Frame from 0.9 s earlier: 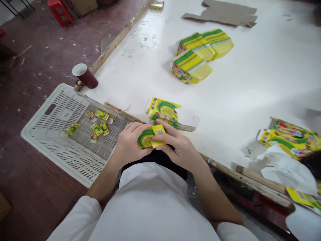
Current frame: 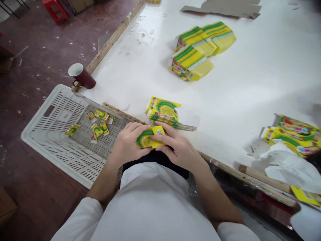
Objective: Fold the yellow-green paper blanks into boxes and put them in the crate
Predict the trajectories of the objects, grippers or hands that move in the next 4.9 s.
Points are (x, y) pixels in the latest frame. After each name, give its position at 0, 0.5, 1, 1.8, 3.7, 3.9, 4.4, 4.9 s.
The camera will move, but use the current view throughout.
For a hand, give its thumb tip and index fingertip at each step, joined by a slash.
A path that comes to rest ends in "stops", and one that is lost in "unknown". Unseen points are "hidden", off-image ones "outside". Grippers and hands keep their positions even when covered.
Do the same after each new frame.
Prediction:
yellow-green paper box: (150, 137) (147, 137) (90, 122) (76, 136) hidden hidden hidden hidden
yellow-green paper box: (165, 108) (165, 108) (163, 109) (128, 132) (136, 145) (142, 144) (145, 148) (152, 147)
left hand: (152, 144)/(152, 129) (149, 144)/(148, 128) (109, 126)/(88, 112) (112, 130)/(135, 122) (139, 153)/(144, 130) (147, 151)/(148, 137) (145, 154)/(148, 140) (151, 155)/(152, 140)
right hand: (157, 144)/(149, 138) (152, 148)/(146, 139) (171, 120)/(176, 107) (139, 155)/(141, 141) (143, 145)/(142, 147) (145, 145)/(142, 142) outside unknown

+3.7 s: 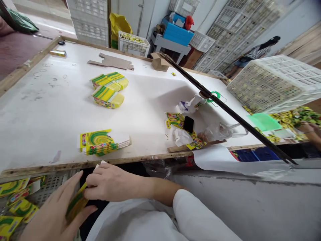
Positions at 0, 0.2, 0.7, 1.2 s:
yellow-green paper box: (78, 199) (87, 192) (97, 193) (106, 186)
left hand: (89, 206)/(85, 175) (100, 195)/(98, 178) (101, 200)/(100, 181) (109, 195)/(106, 177)
right hand: (89, 193)/(90, 195) (92, 191)/(89, 189) (174, 113)/(175, 104) (215, 104)/(222, 94)

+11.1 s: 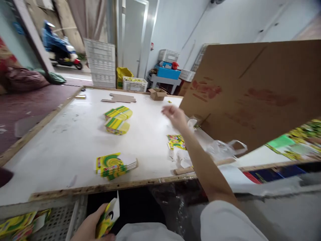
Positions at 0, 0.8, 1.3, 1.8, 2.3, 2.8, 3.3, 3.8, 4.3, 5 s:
yellow-green paper box: (107, 218) (103, 207) (98, 214) (97, 213) (99, 213) (102, 215) (101, 202) (95, 205) (92, 205) (68, 240)
yellow-green paper box: (109, 163) (109, 163) (109, 163) (109, 163) (109, 163) (109, 163) (109, 163) (109, 163) (109, 163) (117, 164)
left hand: (111, 231)/(111, 203) (107, 210)/(99, 190) (103, 215)/(95, 196) (102, 223)/(93, 203) (104, 225)/(93, 200) (105, 228)/(97, 202) (104, 210)/(84, 198) (87, 210)/(85, 209) (86, 209)/(85, 207) (69, 223)/(56, 213)
right hand: (154, 121)/(155, 119) (98, 200)/(91, 194) (100, 217)/(85, 211) (104, 216)/(93, 219) (105, 219)/(95, 222) (107, 219)/(99, 217) (111, 205)/(104, 196) (106, 204)/(99, 191) (103, 205)/(91, 195) (123, 169)/(122, 162)

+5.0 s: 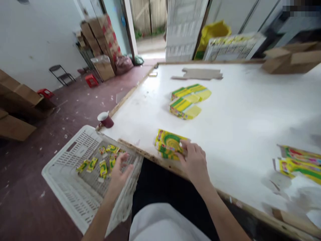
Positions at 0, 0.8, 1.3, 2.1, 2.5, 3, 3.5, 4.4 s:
yellow-green paper box: (131, 170) (112, 181) stops
yellow-green paper box: (172, 142) (147, 154) (148, 156) (151, 164) (155, 168) (146, 165) (151, 163) (149, 159)
left hand: (132, 162)/(126, 152) (137, 152)/(141, 148) (138, 153)/(142, 150) (160, 174)/(154, 153) (161, 177)/(152, 154) (158, 175)/(157, 162) (151, 172)/(152, 157) (146, 159)/(141, 151)
right hand: (178, 149)/(178, 142) (151, 160)/(148, 155) (158, 158)/(154, 157) (156, 171)/(155, 156) (157, 161)/(148, 153) (151, 176)/(144, 156) (158, 168)/(149, 157) (159, 164)/(153, 160)

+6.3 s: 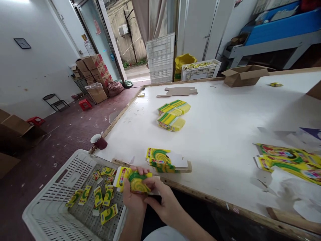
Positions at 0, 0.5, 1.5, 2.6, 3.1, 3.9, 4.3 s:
yellow-green paper box: (135, 181) (147, 177) (149, 180) (142, 181) (142, 186) (113, 168) (113, 168)
yellow-green paper box: (160, 157) (160, 157) (160, 157) (160, 157) (160, 157) (161, 157) (138, 177)
left hand: (124, 177)/(135, 174) (131, 176)/(141, 169) (156, 189)/(147, 167) (127, 178)/(128, 174) (124, 177)/(127, 178) (116, 172)/(106, 166) (131, 176)/(138, 163)
right hand: (147, 199)/(143, 186) (149, 186)/(146, 177) (161, 177)/(161, 156) (154, 189)/(146, 180) (147, 199)/(143, 188) (171, 165)/(168, 156) (151, 191)/(148, 178)

